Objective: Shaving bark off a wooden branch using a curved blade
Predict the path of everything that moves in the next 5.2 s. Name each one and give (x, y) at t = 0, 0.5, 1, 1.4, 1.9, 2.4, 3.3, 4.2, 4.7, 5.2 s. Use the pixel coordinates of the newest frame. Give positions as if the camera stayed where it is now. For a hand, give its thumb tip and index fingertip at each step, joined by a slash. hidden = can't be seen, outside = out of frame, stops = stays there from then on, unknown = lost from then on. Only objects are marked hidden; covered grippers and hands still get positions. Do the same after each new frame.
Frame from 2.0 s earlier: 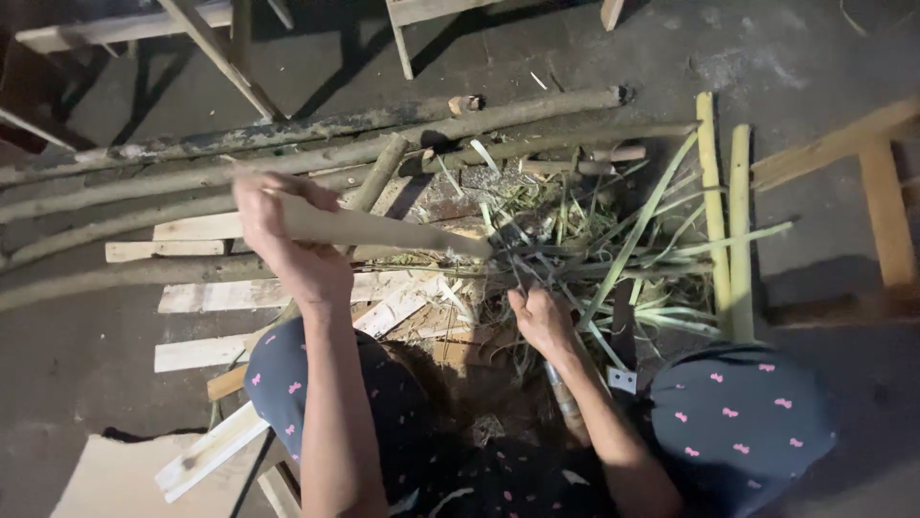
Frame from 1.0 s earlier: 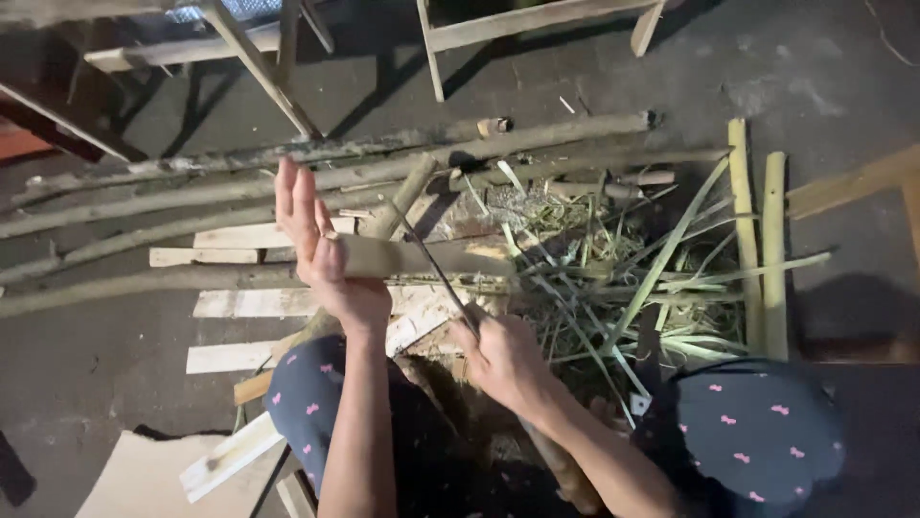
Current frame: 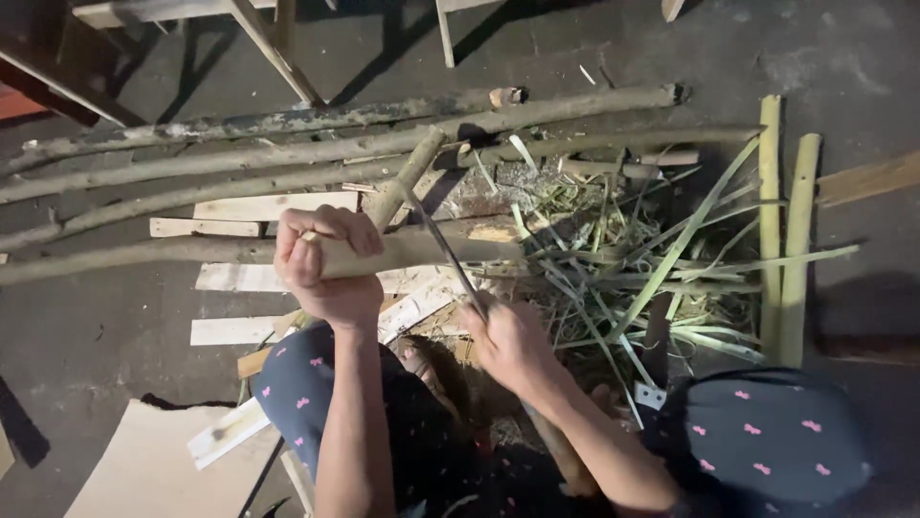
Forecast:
pale peeled wooden branch: (402, 252) (408, 254) (403, 247) (411, 248) (391, 249) (398, 258) (404, 246) (359, 274) (342, 264) (434, 220)
curved blade with wooden handle: (479, 305) (520, 311) (481, 291) (519, 310) (485, 295) (466, 306) (534, 292) (572, 324) (606, 303) (589, 292)
left hand: (307, 248)/(331, 240) (303, 244)/(326, 245) (298, 232)/(321, 228) (317, 236)/(333, 241) (284, 238)/(310, 240) (294, 253)/(318, 254) (374, 223)/(361, 208) (283, 264)/(324, 277) (181, 255)/(241, 235) (348, 173)/(350, 125)
right hand: (462, 315)/(470, 324) (484, 297)/(505, 301) (469, 302)/(475, 315) (489, 288)/(501, 307) (468, 305)/(484, 325) (452, 322)/(471, 339) (511, 267)/(524, 299) (537, 293)/(547, 296) (592, 292)/(600, 310) (578, 290)/(578, 310)

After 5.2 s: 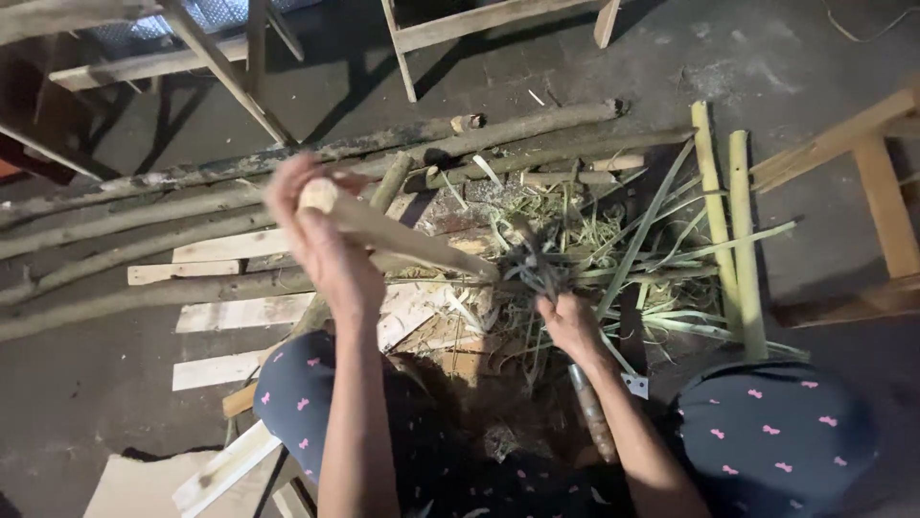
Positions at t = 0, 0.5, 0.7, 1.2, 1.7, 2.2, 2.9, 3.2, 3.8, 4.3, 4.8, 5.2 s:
pale peeled wooden branch: (395, 236) (414, 248) (402, 250) (397, 248) (379, 243) (377, 249) (366, 254) (365, 253) (368, 258) (366, 255) (326, 248) (319, 284)
curved blade with wooden handle: (555, 302) (498, 313) (487, 299) (465, 320) (478, 329) (469, 306) (465, 314) (478, 307) (507, 326) (512, 313) (474, 316) (473, 316)
left hand: (312, 200)/(311, 157) (334, 224)/(354, 206) (315, 227)/(332, 210) (294, 230)/(319, 219) (271, 221)/(281, 211) (254, 226)/(279, 216) (250, 232)/(269, 217) (252, 234)/(285, 219) (244, 244)/(284, 232) (287, 228)/(274, 215) (393, 248)/(369, 237) (258, 262)/(266, 275)
right hand: (544, 301)/(547, 321) (455, 305)/(470, 327) (473, 314)/(488, 333) (456, 333)/(470, 344) (466, 320)/(466, 333) (453, 315)/(475, 338) (461, 314)/(475, 341) (469, 314)/(476, 335) (494, 319)/(495, 323) (500, 319)/(508, 327) (470, 334)/(475, 336) (471, 323)/(473, 317)

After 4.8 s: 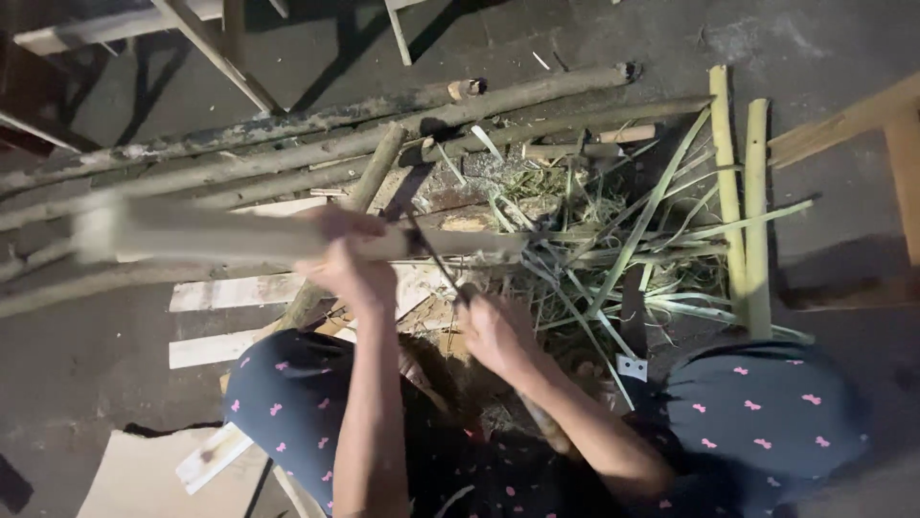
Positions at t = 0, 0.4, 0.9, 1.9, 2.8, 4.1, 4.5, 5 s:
pale peeled wooden branch: (295, 239) (280, 284) (278, 309) (308, 200) (312, 199) (298, 182) stops
curved blade with wooden handle: (466, 299) (461, 304) (506, 298) (524, 319) stops
left hand: (370, 236)/(343, 225) (207, 263)/(219, 275) (147, 360)/(148, 313) (99, 195)/(145, 191) (92, 193)/(129, 188) (52, 218)/(108, 215) (51, 228)/(88, 189) (49, 233)/(95, 198)
right hand: (462, 317)/(467, 318) (461, 309)/(463, 303) (497, 298)/(501, 308) (563, 236)/(616, 149) (801, 174)/(824, 167) (607, 192)/(599, 211) (544, 174)/(519, 165) (526, 177)/(524, 176)

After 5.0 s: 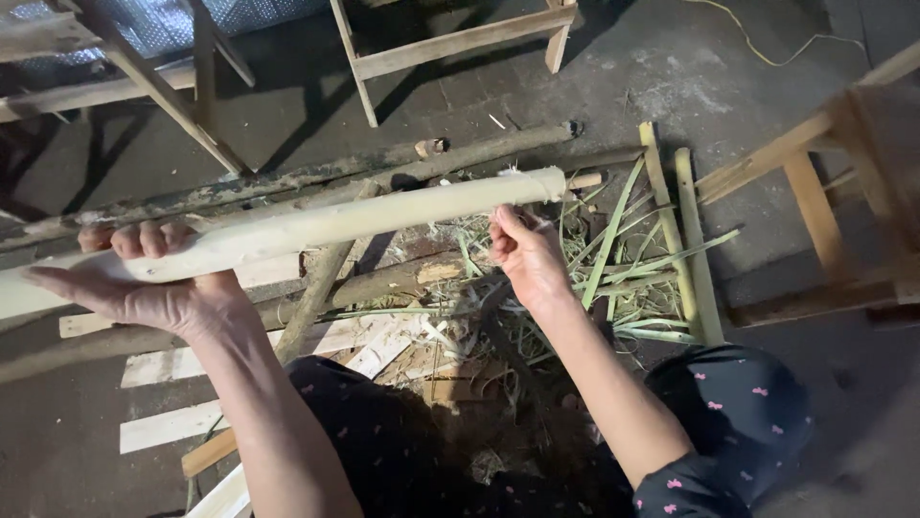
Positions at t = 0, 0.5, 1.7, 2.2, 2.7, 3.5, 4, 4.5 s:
pale peeled wooden branch: (287, 232) (290, 216) (289, 231) (302, 234) (287, 244) (271, 253) (238, 237) (260, 208)
left hand: (44, 283)/(90, 248) (58, 263)/(110, 263) (51, 275)/(122, 234) (70, 269)/(111, 237) (53, 281)/(134, 263) (41, 286)/(20, 228) (90, 262)/(149, 217) (227, 207)/(262, 194)
right hand: (499, 213)/(497, 213) (561, 231)/(567, 264) (596, 221)/(599, 219) (557, 206)/(559, 208) (585, 199)/(588, 228) (568, 207)/(566, 203) (524, 324)/(528, 275) (497, 392)/(507, 328)

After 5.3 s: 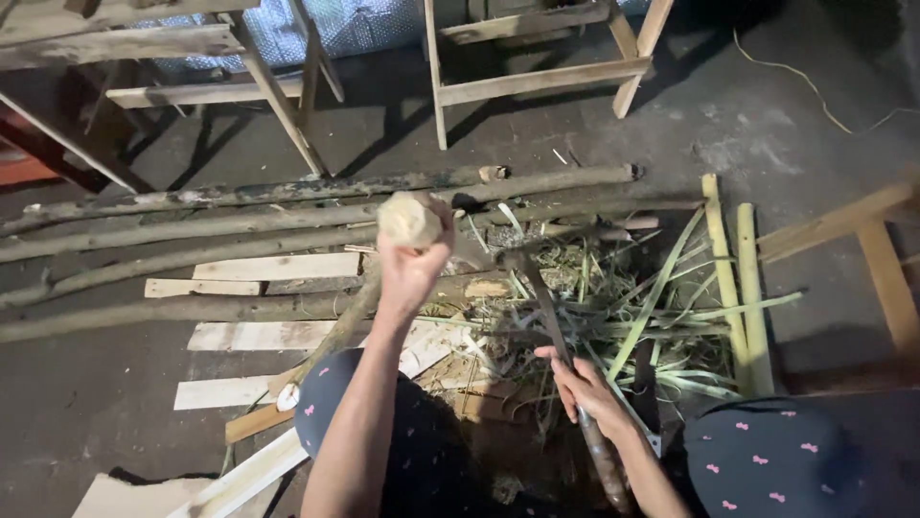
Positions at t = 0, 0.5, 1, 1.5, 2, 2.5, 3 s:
pale peeled wooden branch: (411, 226) (429, 248) (424, 284) (430, 291) (422, 293) (447, 297) (452, 292)
curved blade with wooden handle: (566, 363) (564, 346) (499, 338) (501, 344) (502, 340) stops
left hand: (460, 236)/(446, 210) (455, 257)/(430, 220) (429, 297)/(410, 264) (438, 309)/(416, 271) (436, 301)/(410, 271) (457, 306)/(445, 260) (457, 307)/(452, 264)
right hand: (556, 361)/(540, 360) (544, 345)/(532, 309) (484, 354)/(474, 339) (480, 362)/(466, 315) (479, 362)/(473, 361) (475, 335)/(484, 353) (482, 341)/(492, 358)

